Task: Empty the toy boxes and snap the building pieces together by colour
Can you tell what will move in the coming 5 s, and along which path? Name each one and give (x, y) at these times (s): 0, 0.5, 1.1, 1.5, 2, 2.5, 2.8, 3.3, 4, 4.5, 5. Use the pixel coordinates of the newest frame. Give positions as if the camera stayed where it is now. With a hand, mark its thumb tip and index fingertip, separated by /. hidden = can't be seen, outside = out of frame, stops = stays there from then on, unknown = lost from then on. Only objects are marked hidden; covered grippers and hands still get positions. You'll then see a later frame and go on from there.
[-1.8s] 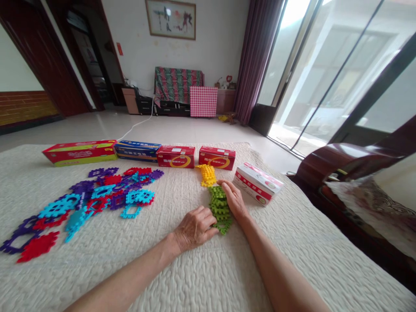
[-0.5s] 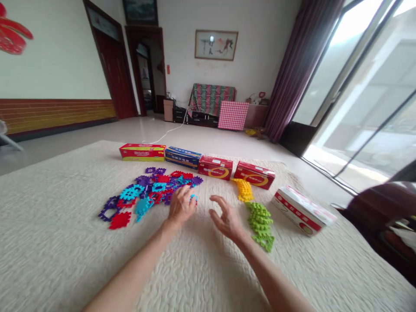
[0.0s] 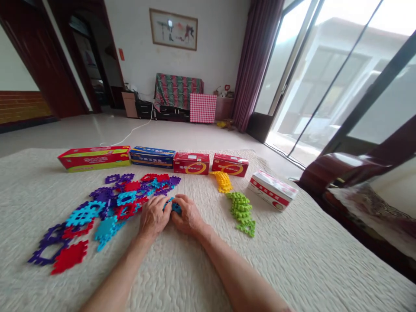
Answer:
small light blue frame tile: hidden hidden hidden (180, 201) (182, 207) (188, 202) (187, 204) (190, 199) (193, 197) (187, 198) (183, 201)
left hand: (170, 202)/(172, 198) (166, 201)/(171, 198) (166, 202)/(171, 198) (162, 202)/(170, 196) (167, 203)/(173, 198) (163, 201)/(169, 195) (166, 203)/(172, 198) (175, 206)/(178, 201) (177, 210)/(177, 200) (167, 206)/(171, 199) (174, 209)/(176, 200)
right hand: (175, 214)/(170, 203) (177, 216)/(170, 203) (178, 215)/(170, 202) (183, 209)/(177, 197) (181, 215)/(172, 203) (191, 209)/(182, 197) (189, 212)/(179, 199) (194, 205)/(186, 196) (194, 201)/(189, 195) (186, 202)/(183, 197) (179, 202)/(175, 200)

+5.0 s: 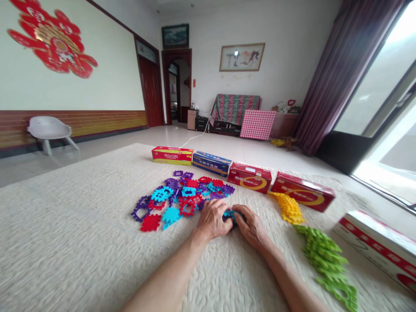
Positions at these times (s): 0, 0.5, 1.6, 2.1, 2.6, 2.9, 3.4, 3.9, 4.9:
light blue window tile: (228, 214) (211, 224) stops
small light blue frame tile: (238, 214) (234, 216) (231, 224) stops
light blue cut-out tile: (188, 192) (185, 191) (196, 208) (196, 208) (196, 208) (196, 208) (196, 208) (196, 208) hidden
light blue lattice tile: (162, 194) (162, 194) (162, 194) (162, 194) (162, 194) (162, 194) (162, 194) (166, 193) (183, 190)
small red tile: hidden hidden hidden (204, 180) (204, 180) (205, 177) (220, 185) hidden hidden
left hand: (230, 218)/(232, 209) (204, 182)/(207, 180) (200, 191)/(201, 188) (203, 186)/(203, 189) (196, 183)/(196, 174) (194, 184)/(195, 179) (202, 183)/(206, 180) (162, 187)/(166, 181) (185, 186)/(188, 179)
right hand: (237, 212)/(232, 210) (236, 213)/(230, 211) (225, 217)/(221, 207) (219, 188)/(218, 184) (212, 181)/(211, 180) (203, 179)/(206, 178) (220, 187)/(218, 181) (190, 206)/(189, 196) (201, 201)/(197, 198)

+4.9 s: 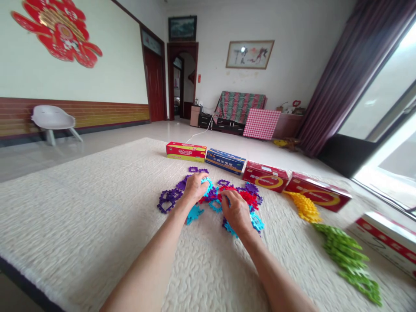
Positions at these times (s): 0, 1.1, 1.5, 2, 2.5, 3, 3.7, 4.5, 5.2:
light blue lattice tile: (207, 186) (213, 199) stops
solid red tile: hidden (181, 215) (215, 203) (240, 211) (256, 207) stops
red building tile: hidden hidden hidden hidden hidden hidden (256, 199) (249, 207) (271, 194)
red frame tile: hidden hidden hidden (248, 200) (252, 199) (253, 208) (267, 234) stops
left hand: (206, 183)/(209, 176) (188, 180)/(191, 179) (202, 182)/(206, 180) (239, 196)/(240, 190) (245, 201)/(246, 192) (241, 196)/(239, 198) stops
right hand: (226, 198)/(220, 194) (187, 222)/(180, 210) (217, 210)/(212, 199) (259, 202)/(257, 197) (254, 205)/(255, 195) (259, 202)/(254, 202) (259, 195)/(259, 197) (251, 203)/(250, 202) (275, 197)/(269, 194)

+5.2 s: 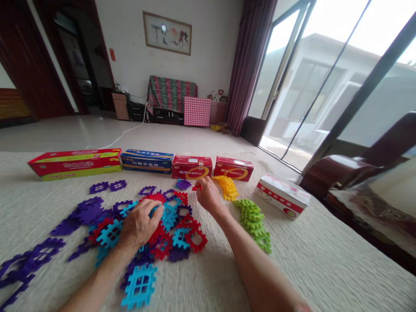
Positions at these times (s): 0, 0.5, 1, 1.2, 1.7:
red building tile: (196, 187) (197, 196) (201, 196) (200, 196) hidden
red frame tile: (196, 238) (196, 238) (199, 230) hidden hidden
left hand: (162, 206)/(162, 205) (162, 206)/(163, 203) (203, 233)/(202, 223) (198, 224)/(198, 220) (190, 216)/(193, 218)
right hand: (200, 189)/(194, 188) (195, 198)/(197, 197) (200, 195)/(201, 194) stops

